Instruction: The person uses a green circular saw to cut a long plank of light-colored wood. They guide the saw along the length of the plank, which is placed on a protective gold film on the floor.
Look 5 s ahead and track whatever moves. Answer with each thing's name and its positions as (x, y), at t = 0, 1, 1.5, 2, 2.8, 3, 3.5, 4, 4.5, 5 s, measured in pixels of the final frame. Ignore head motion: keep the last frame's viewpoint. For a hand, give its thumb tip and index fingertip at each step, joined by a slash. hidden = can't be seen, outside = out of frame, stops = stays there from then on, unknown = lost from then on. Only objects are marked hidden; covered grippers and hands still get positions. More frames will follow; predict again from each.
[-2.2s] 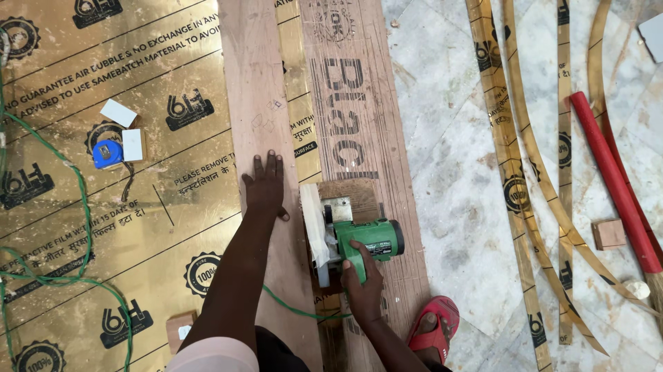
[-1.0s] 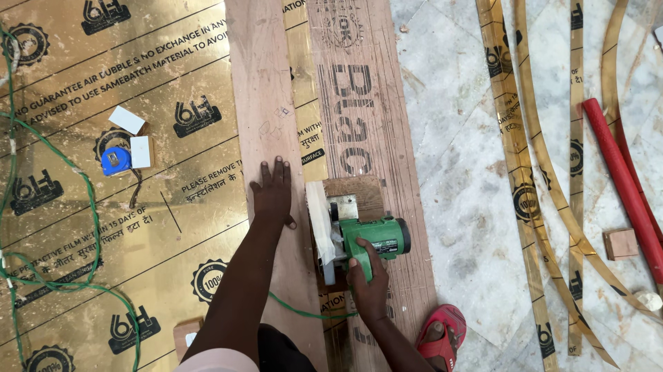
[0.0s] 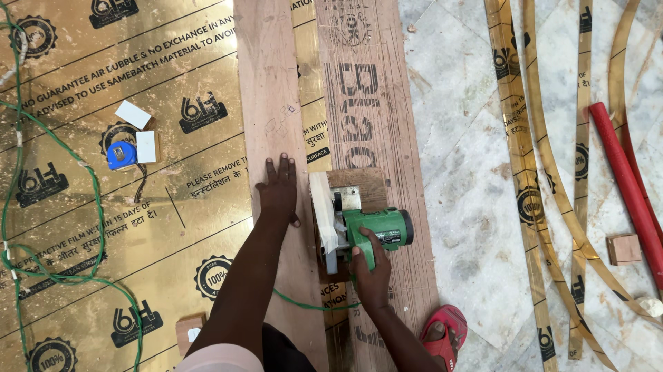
green circular saw: (358, 222) (359, 215) (357, 213) (358, 208) (357, 205) (356, 204) (356, 201) (356, 198) (355, 193) (354, 190)
right hand: (355, 248)/(360, 230) (355, 240)/(359, 221) (354, 236)/(359, 217) (356, 230)/(361, 212) (355, 225)/(359, 207) (354, 224)/(359, 206) (354, 219)/(359, 202) (354, 214)/(358, 199) (353, 208)/(357, 192) (352, 203)/(356, 187)

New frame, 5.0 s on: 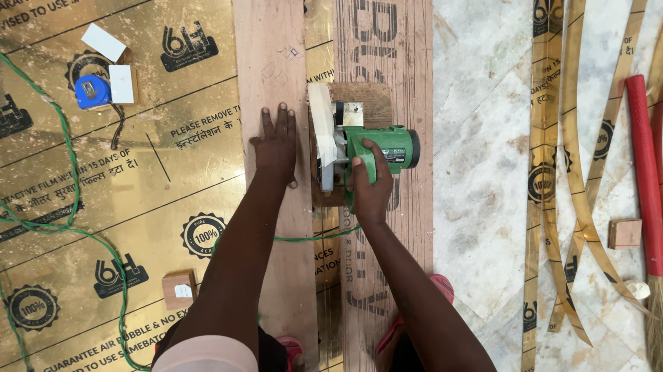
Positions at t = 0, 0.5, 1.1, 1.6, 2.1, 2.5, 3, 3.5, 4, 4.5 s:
green circular saw: (359, 144) (359, 136) (365, 124) (365, 120) (366, 114) (364, 113) (364, 108) (361, 105) stops
left hand: (291, 187)/(290, 111) (292, 184)/(291, 110) (294, 145)/(296, 93) (289, 142)/(293, 75) (293, 141)/(294, 70) (292, 142)/(292, 68) (291, 142)/(292, 66) (287, 142)/(290, 65) (282, 145)/(284, 69) (283, 157)/(281, 82)
right hand: (356, 159)/(362, 141) (358, 150)/(363, 132) (363, 135)/(368, 119) (362, 132)/(365, 117) (363, 129)/(368, 114) (362, 128)/(368, 112) (362, 123)/(365, 108) (357, 121)/(363, 105) (351, 128)/(360, 110) (350, 146)/(363, 118)

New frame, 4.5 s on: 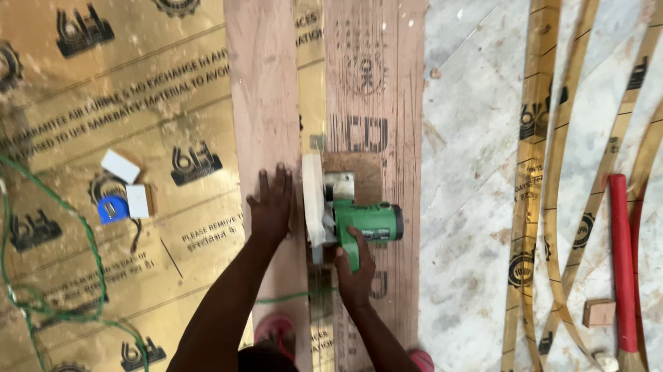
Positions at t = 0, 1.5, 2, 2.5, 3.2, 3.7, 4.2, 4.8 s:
left hand: (288, 232)/(288, 172) (273, 172)/(291, 130) (270, 186)/(290, 132) (270, 187)/(290, 133) (270, 188)/(290, 134) (275, 165)/(293, 131) (272, 174)/(291, 136) (270, 182)/(292, 136)
right hand: (341, 250)/(352, 229) (343, 244)/(352, 223) (340, 243)/(351, 223) (340, 242)/(349, 221) (340, 239)/(351, 219) (342, 237)/(353, 216) stops

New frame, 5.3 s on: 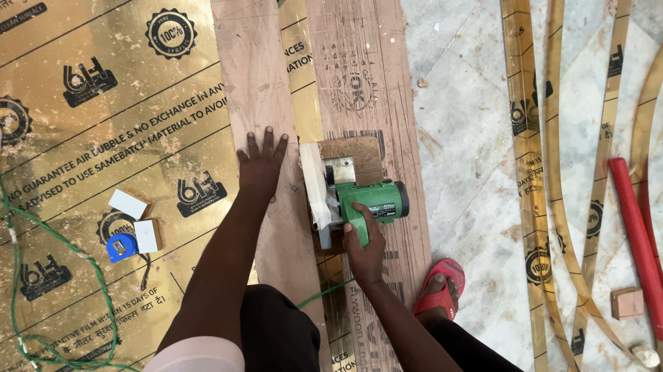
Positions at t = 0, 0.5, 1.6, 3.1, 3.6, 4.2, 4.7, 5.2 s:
green circular saw: (352, 195) (352, 192) (351, 185) (349, 173) (350, 170) (350, 163) (349, 160) (350, 157)
left hand: (270, 199)/(284, 135) (272, 199)/(284, 134) (271, 199)/(285, 135) (270, 198)/(285, 135) (272, 188)/(286, 134) (273, 166)/(287, 132) stops
right hand: (347, 226)/(354, 205) (348, 221)/(354, 202) (347, 210)/(353, 191) (346, 196)/(351, 177) (345, 191)/(350, 172) (346, 185)/(351, 166) (345, 182)/(350, 163) (345, 178)/(349, 159)

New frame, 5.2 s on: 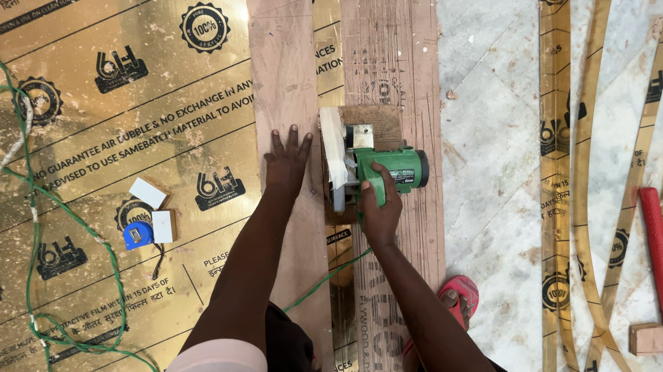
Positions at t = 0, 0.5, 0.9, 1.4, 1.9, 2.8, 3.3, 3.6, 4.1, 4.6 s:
green circular saw: (372, 163) (372, 160) (372, 157) (372, 155) (371, 150) (373, 144) (379, 143) (379, 144) (378, 139) (378, 136)
green power cord: (118, 279) (118, 279) (118, 279) (118, 279) (118, 279) (310, 290) (221, 289) (181, 215) (231, 135) (201, 175)
left hand: (292, 167)/(309, 134) (293, 167)/(310, 133) (293, 168)/(310, 133) (296, 166)/(311, 133) (297, 163)/(311, 131) (333, 254)/(327, 248) (190, 311)/(187, 311) (129, 213)/(129, 216) (208, 126)/(207, 125) (300, 154)/(278, 116)
right hand: (365, 183)/(371, 165) (365, 178)/(372, 162) (366, 175)/(372, 158) (367, 171)/(373, 154) (368, 165)/(375, 149) (368, 154)/(374, 137) (372, 151)/(378, 135) (372, 152)/(377, 135) (371, 147)/(376, 132) (372, 145)/(378, 128)

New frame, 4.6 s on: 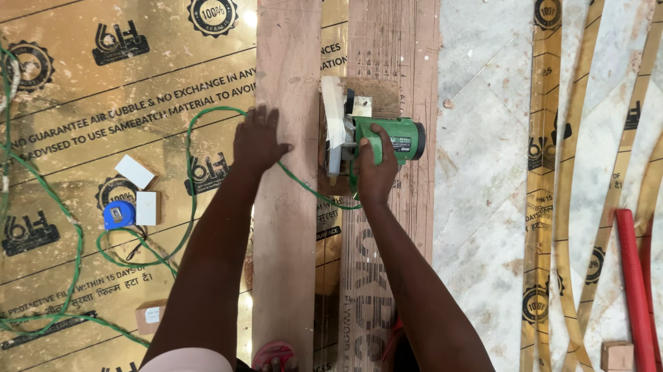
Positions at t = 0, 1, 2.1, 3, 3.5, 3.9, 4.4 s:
left hand: (291, 147)/(273, 108) (295, 163)/(299, 103) (295, 170)/(300, 111) (297, 174)/(302, 119) (295, 176)/(301, 119) (295, 178)/(302, 120) (252, 239)/(238, 216)
right hand: (363, 141)/(370, 125) (361, 147)/(369, 131) stops

